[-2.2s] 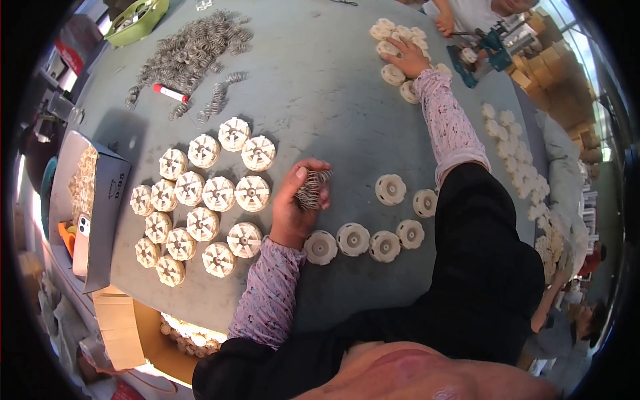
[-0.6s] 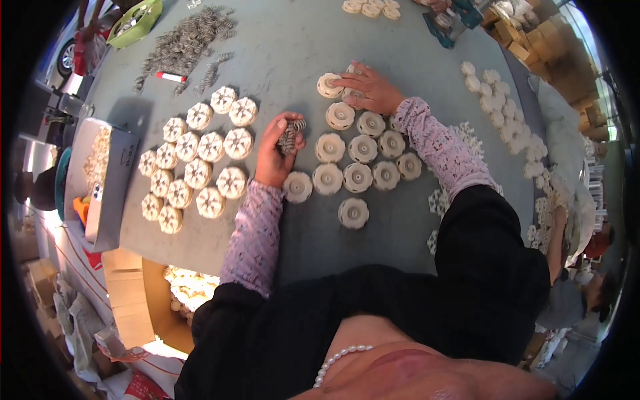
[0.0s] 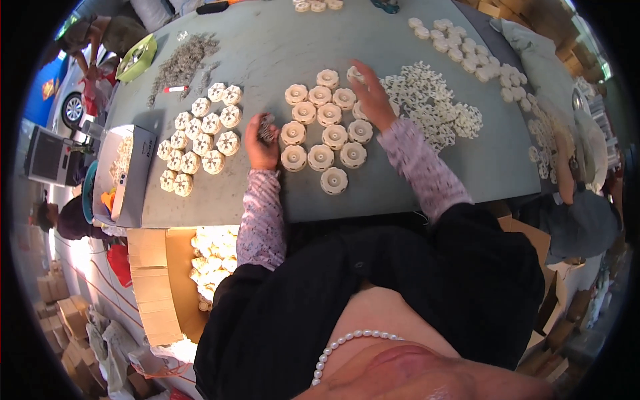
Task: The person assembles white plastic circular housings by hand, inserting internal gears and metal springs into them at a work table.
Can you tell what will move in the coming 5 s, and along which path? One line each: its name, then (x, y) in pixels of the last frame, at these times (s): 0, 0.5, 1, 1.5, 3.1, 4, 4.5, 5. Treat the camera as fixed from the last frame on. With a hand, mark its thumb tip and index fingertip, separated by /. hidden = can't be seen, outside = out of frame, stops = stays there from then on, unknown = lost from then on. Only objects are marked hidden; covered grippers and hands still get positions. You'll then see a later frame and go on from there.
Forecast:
bunch of metal springs: (266, 130) (265, 152) (267, 160) (266, 165) (282, 151) (316, 164) (323, 132) (329, 127)
metal coil spring: hidden hidden hidden hidden hidden (382, 155) (354, 165) (349, 166)
left hand: (256, 119)/(263, 113) (255, 139)/(263, 134) (258, 144)/(265, 142) (255, 149)/(266, 143) (269, 141)/(277, 138) (331, 161)/(327, 146) (319, 106)/(326, 99) (324, 107)/(335, 102)
right hand: (351, 87)/(350, 67) (404, 122)/(402, 112) (385, 119)/(381, 112) (385, 105)/(380, 95) (348, 190)/(331, 166) (380, 157)/(371, 139) (359, 163)/(356, 160) (361, 160)/(351, 158)

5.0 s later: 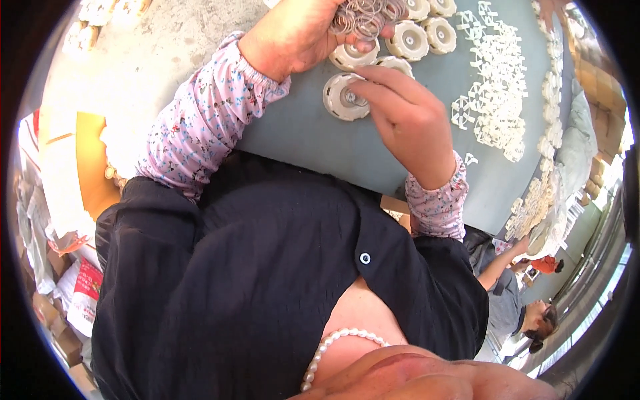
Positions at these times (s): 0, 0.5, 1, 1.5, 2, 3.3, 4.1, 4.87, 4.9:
bunch of metal springs: (366, 17) (368, 42) (362, 35) (377, 66) (384, 54) (394, 50) (367, 13) (382, 61) (383, 60)
metal coil spring: hidden (429, 59) (392, 78) stops
left hand: outside (399, 19)/(403, 17) (391, 2)/(403, 5) (415, 45)/(427, 27) (407, 46)/(408, 40) (417, 56)/(414, 56) outside/(396, 3) (421, 35)/(401, 80) (417, 39)/(396, 73)
right hand: (374, 97)/(363, 86) (424, 65)/(434, 40) (406, 77)/(398, 67) (406, 72)/(416, 46) (416, 63)/(425, 44) (429, 70)/(443, 51) (410, 42)/(419, 39) (417, 72)/(431, 59) (418, 73)/(431, 60)

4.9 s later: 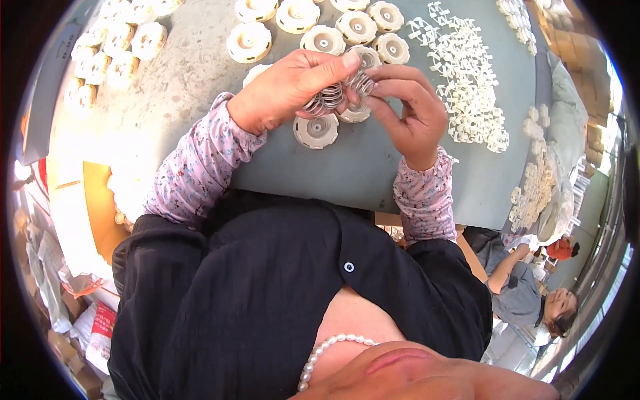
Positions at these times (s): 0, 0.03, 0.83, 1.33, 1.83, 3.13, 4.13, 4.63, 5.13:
bunch of metal springs: (332, 94) (333, 93) (328, 87) (335, 72) (332, 80) (292, 56) (283, 49) (285, 56) (175, 89)
left hand: (357, 63)/(353, 106) (356, 67)/(348, 101) (341, 85)/(344, 78) (353, 93)/(354, 66) (347, 98)/(352, 76) (300, 27)/(312, 46) (267, 25)/(292, 27) (284, 41)/(306, 39) (169, 65)/(179, 56)
right hand: (366, 95)/(376, 80) (367, 96)/(375, 81) (348, 100)/(353, 70) (362, 88)/(364, 84) (362, 87)/(361, 71) (358, 91)/(361, 76) (385, 65)/(385, 52) (389, 59)/(388, 48) (387, 55)/(390, 48)

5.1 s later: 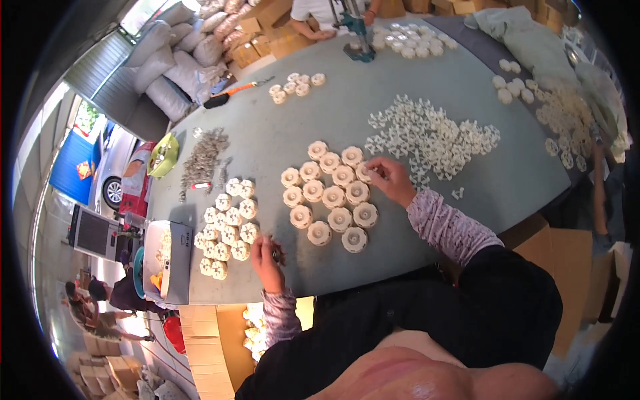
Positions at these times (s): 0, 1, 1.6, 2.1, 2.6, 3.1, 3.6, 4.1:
bunch of metal springs: (275, 252) (274, 276) (283, 208) (306, 201) (310, 213) (316, 196) (303, 210) (309, 197)
white round plastic housing: (366, 171) (364, 174) (364, 174) (364, 173) (353, 175) stops
left hand: (266, 240)/(269, 236) (276, 267)/(270, 265) (265, 196)/(273, 192) (303, 201)/(308, 194) (318, 204)/(318, 197) (311, 204)/(314, 192) (303, 201)/(308, 195) (309, 200)/(314, 188)
right hand: (368, 176)/(367, 171) (379, 161)/(383, 150) (395, 155)/(397, 149) (374, 175)/(368, 165) (348, 173)/(344, 164) (355, 155)/(348, 146) (337, 174)/(331, 165) (345, 176)/(338, 168)

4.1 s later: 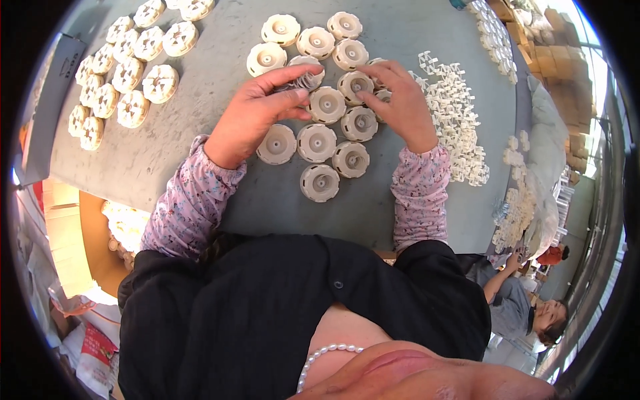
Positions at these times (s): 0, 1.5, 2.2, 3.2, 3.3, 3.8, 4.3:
bunch of metal springs: (303, 83) (286, 92) (287, 79) (303, 83) (293, 67) (278, 54) (305, 67)
left hand: (306, 90)/(319, 73) (295, 73)/(303, 81) (283, 81)/(301, 58) (287, 72)/(297, 86) (279, 59)/(291, 70) (260, 47)/(273, 53) (297, 75)/(301, 73)
right hand: (361, 88)/(360, 70) (355, 56)/(358, 42) (350, 22)/(356, 14) (319, 106)/(320, 94) (312, 107)/(310, 99) (325, 41)/(327, 35) (316, 69)/(310, 53)

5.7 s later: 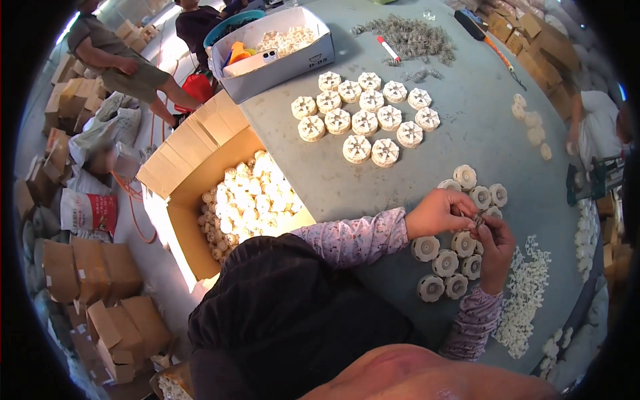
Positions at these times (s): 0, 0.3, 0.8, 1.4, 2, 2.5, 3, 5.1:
clump of metal springs: (424, 74) (424, 74) (424, 74) (424, 74) (424, 74) (424, 74) (424, 74) (379, 318)
left hand: (470, 227)/(474, 218) (472, 223)/(475, 220) (451, 170)/(457, 173) (440, 163)/(444, 165) (434, 243)/(435, 242) (424, 268)/(428, 273) (414, 129)/(420, 131) (396, 305)/(399, 309)
right hand: (483, 226)/(483, 217) (481, 226)/(483, 217) (493, 240)/(499, 231) (494, 302)/(502, 301) (471, 340)/(479, 337) (437, 314)/(448, 302) (495, 235)/(497, 230) (398, 313)/(404, 306)

